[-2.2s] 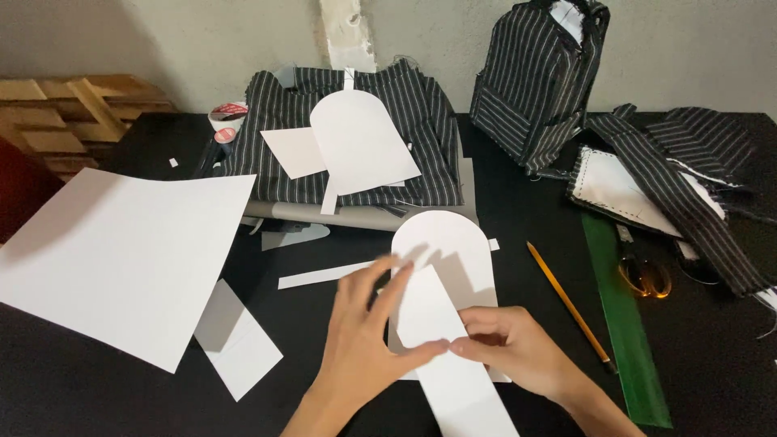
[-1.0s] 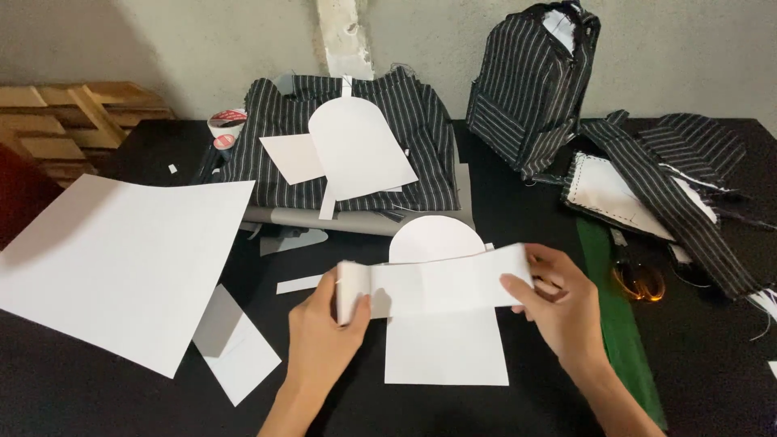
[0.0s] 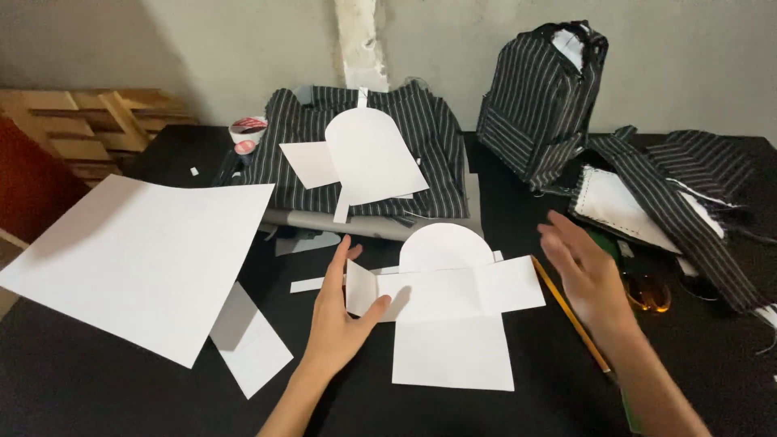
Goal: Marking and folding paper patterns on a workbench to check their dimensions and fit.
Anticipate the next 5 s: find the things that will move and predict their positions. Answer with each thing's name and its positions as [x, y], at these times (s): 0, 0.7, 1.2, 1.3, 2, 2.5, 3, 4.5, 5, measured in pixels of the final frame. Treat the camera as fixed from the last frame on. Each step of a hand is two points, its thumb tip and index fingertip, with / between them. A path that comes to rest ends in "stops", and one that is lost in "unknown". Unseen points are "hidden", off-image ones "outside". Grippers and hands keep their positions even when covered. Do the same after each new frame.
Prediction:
wide creased paper strip: [439, 293] [454, 349] [458, 345] [457, 347] [458, 347] [461, 349] [461, 360] [451, 365] [464, 385]
arched paper pattern: [450, 337] [499, 214] [468, 286] [467, 290] [461, 265] [463, 257] [461, 269] [451, 327] [466, 292]
left hand: [386, 299]/[344, 238] [405, 322]/[373, 255] [418, 330]/[385, 259] [418, 331]/[386, 259] [418, 327]/[398, 267] [414, 323]/[395, 267] [416, 323]/[397, 267] [385, 324]/[412, 299] [400, 302]/[410, 299]
right hand: [547, 241]/[551, 214] [569, 193]/[572, 180] [488, 308]/[549, 325] [486, 309]/[548, 329] [479, 307]/[482, 302] [483, 314]/[479, 294] [479, 321]/[475, 308] [511, 328]/[500, 305] [531, 315]/[502, 308]

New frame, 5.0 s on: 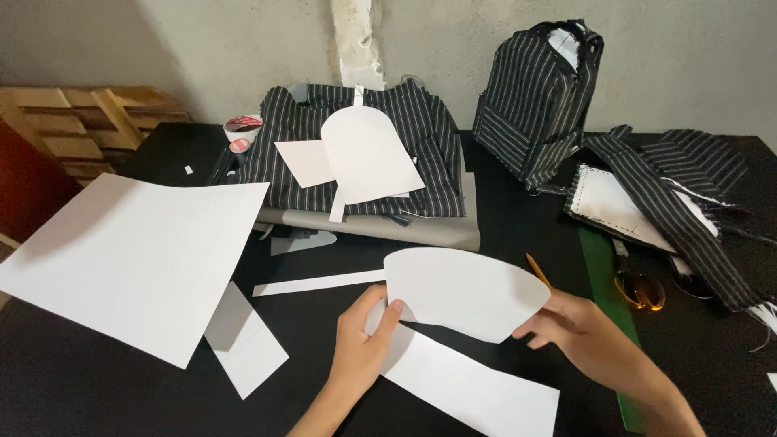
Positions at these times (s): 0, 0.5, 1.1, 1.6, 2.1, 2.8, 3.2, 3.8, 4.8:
wide creased paper strip: [461, 386] [459, 386] [459, 384] [457, 383] [454, 384] [460, 360] [460, 356] [467, 350] [456, 348]
arched paper pattern: [464, 293] [463, 292] [467, 290] [466, 295] [469, 289] [475, 283] [474, 288] [469, 250] [447, 254]
left hand: [397, 302]/[408, 299] [405, 310]/[392, 270] [390, 304]/[396, 276] [392, 302]/[401, 283] [386, 299]/[403, 290] [405, 316]/[407, 291] [417, 323]/[407, 283] [409, 323]/[383, 254] [507, 375]/[493, 388]
right hand: [529, 316]/[500, 308] [488, 342]/[537, 360] [485, 348]/[510, 364] [483, 360]/[518, 363] [512, 377]/[510, 362] [544, 325]/[541, 292] [536, 305]/[511, 286] [542, 307]/[531, 271] [486, 244]/[517, 219]

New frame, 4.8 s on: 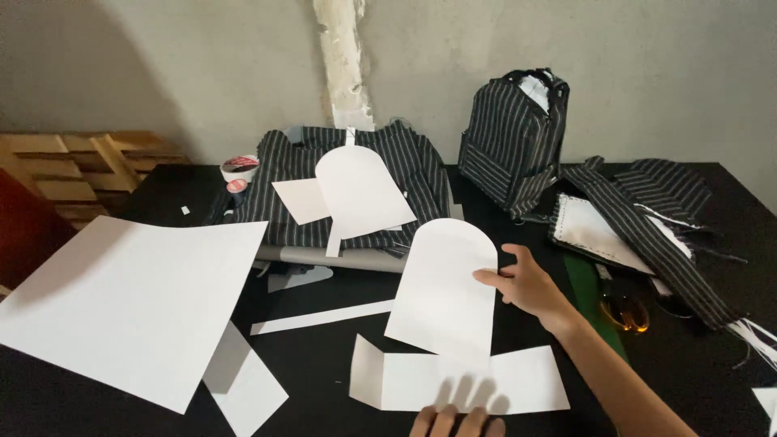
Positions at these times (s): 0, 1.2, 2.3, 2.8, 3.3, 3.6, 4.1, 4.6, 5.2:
wide creased paper strip: [455, 379] [377, 354] [336, 350] [328, 334] [363, 347] [367, 345] [365, 348] [364, 331] [364, 349]
arched paper pattern: [444, 289] [429, 370] [349, 344] [349, 344] [349, 344] [349, 344] hidden hidden hidden
arched paper pattern: [362, 192] [362, 192] [357, 191] [347, 184] [349, 182] [376, 193] [433, 373] stops
small paper pieces: hidden hidden hidden hidden hidden [356, 207] [356, 207] [351, 202] [411, 276]
rectangular paper offcut: [244, 380] [244, 379] [205, 388] stops
left hand: [507, 403]/[493, 417] [254, 363]/[218, 337] [327, 367]/[324, 325] [339, 344]/[334, 341] [370, 361]/[367, 340] [361, 359]/[361, 329] [349, 346]/[351, 344] [360, 331]/[352, 340] [338, 330]/[337, 328]
right hand: [477, 274]/[505, 248] [476, 385]/[496, 313] [395, 253]/[386, 247] [386, 230]/[382, 227] [390, 246]/[378, 226] [403, 205]/[425, 240] [441, 327]/[440, 312] [378, 222]/[351, 199] [454, 287]/[440, 283]

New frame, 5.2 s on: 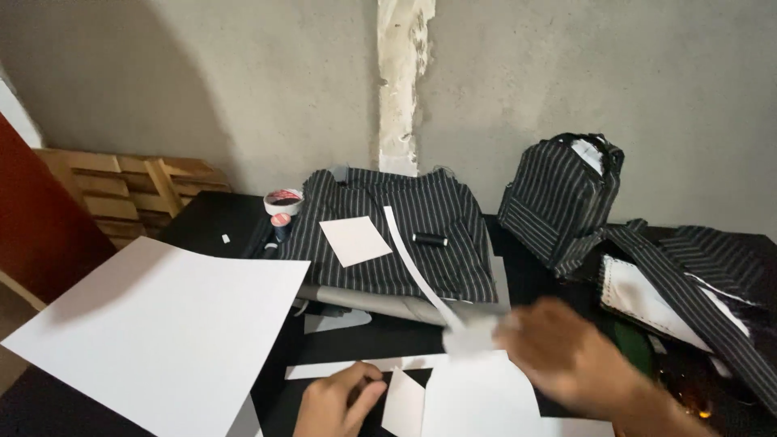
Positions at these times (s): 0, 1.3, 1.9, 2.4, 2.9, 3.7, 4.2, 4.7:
narrow paper strip: [395, 364] [395, 364] [395, 364] [395, 364] [406, 363] [413, 372] [425, 396] outside
narrow paper strip: [413, 267] [413, 267] [413, 267] [413, 267] [424, 275] [514, 392] [500, 358] [500, 358]
small paper pieces: [471, 339] [529, 322] [566, 342] [500, 409] [490, 408] hidden hidden hidden
loose black thread: hidden [541, 346] [453, 401] [450, 434] outside stops
left hand: [381, 384]/[378, 381] [542, 393]/[534, 424] [470, 328]/[455, 360] outside [348, 383]/[351, 355] [355, 392]/[346, 393] outside outside
right hand: [513, 354]/[498, 348] [579, 340]/[568, 332] [606, 356]/[598, 345] outside [489, 303]/[480, 296] [588, 435]/[567, 427] outside [501, 407]/outside

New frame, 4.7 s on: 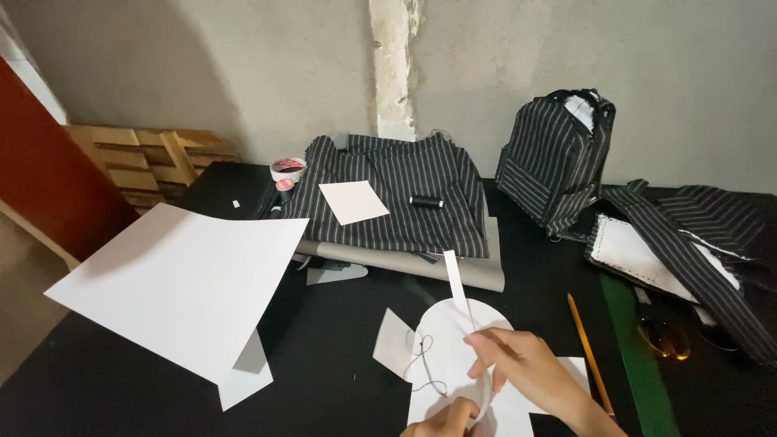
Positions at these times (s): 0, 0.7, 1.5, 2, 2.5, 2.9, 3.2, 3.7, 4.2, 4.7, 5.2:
narrow paper strip: [483, 376] [472, 330] [459, 289] stops
square paper pattern: [353, 202] [353, 202] [353, 202] [353, 202] [353, 202] [353, 198] [352, 202] [427, 274] [470, 393] [466, 400] [466, 399]
loose black thread: [426, 368] [430, 367] [455, 308] [484, 16] [432, 117] hidden hidden hidden hidden hidden hidden
left hand: [473, 419]/[467, 426] [403, 371]/[408, 368] [420, 282]/[432, 276] [399, 318]/[398, 319] [350, 273]/[355, 265] [338, 213]/[335, 206] [366, 212]/[338, 194] [401, 299]/[383, 280] [448, 406]/[425, 383] [419, 429]/[418, 393] outside/[426, 407]
right hand: [474, 338]/[471, 370] [485, 336]/[489, 312] [455, 292]/[441, 311] [492, 22]/[476, 39] [440, 107]/[430, 111] [421, 185]/[422, 168] [449, 183]/[445, 165] [495, 280]/[491, 257] [506, 393]/[513, 385] outside/[533, 397] outside/[528, 400]

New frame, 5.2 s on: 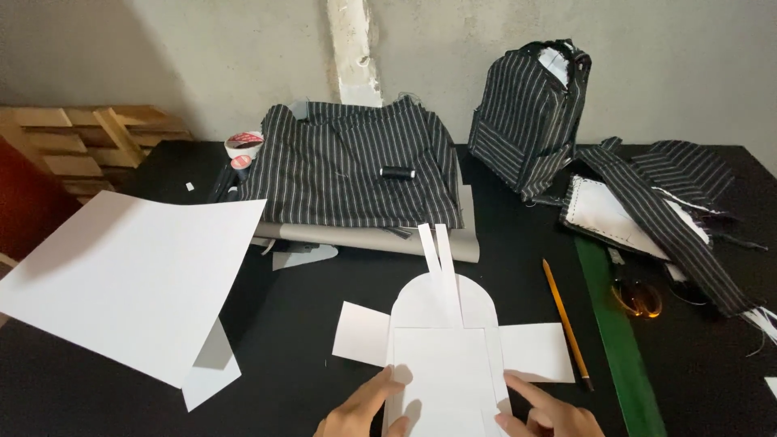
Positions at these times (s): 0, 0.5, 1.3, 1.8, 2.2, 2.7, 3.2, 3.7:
wide creased paper strip: [362, 334] [362, 334] [362, 334] [362, 334] [362, 334] [364, 336] [375, 342] [355, 348]
arched paper pattern: [437, 312] [437, 312] [437, 312] [437, 312] [437, 312] [437, 312] [442, 312] [422, 318]
square paper pattern: [443, 376] [440, 371] [435, 350] [493, 289] [446, 359] [449, 358] [446, 358] [427, 363]
left hand: [405, 421]/[403, 388] [324, 378]/[316, 385] [342, 346]/[333, 318] outside outside/[439, 436] [340, 340]/[344, 325] [365, 344]/[377, 332] [411, 390]/[382, 356]
right hand: [500, 417]/[506, 370] [504, 381]/[494, 347] [468, 372]/[448, 366] [535, 317]/[514, 313] [475, 406]/[472, 410] [553, 347]/[566, 325] [517, 364]/[506, 346] [503, 377]/[495, 351]

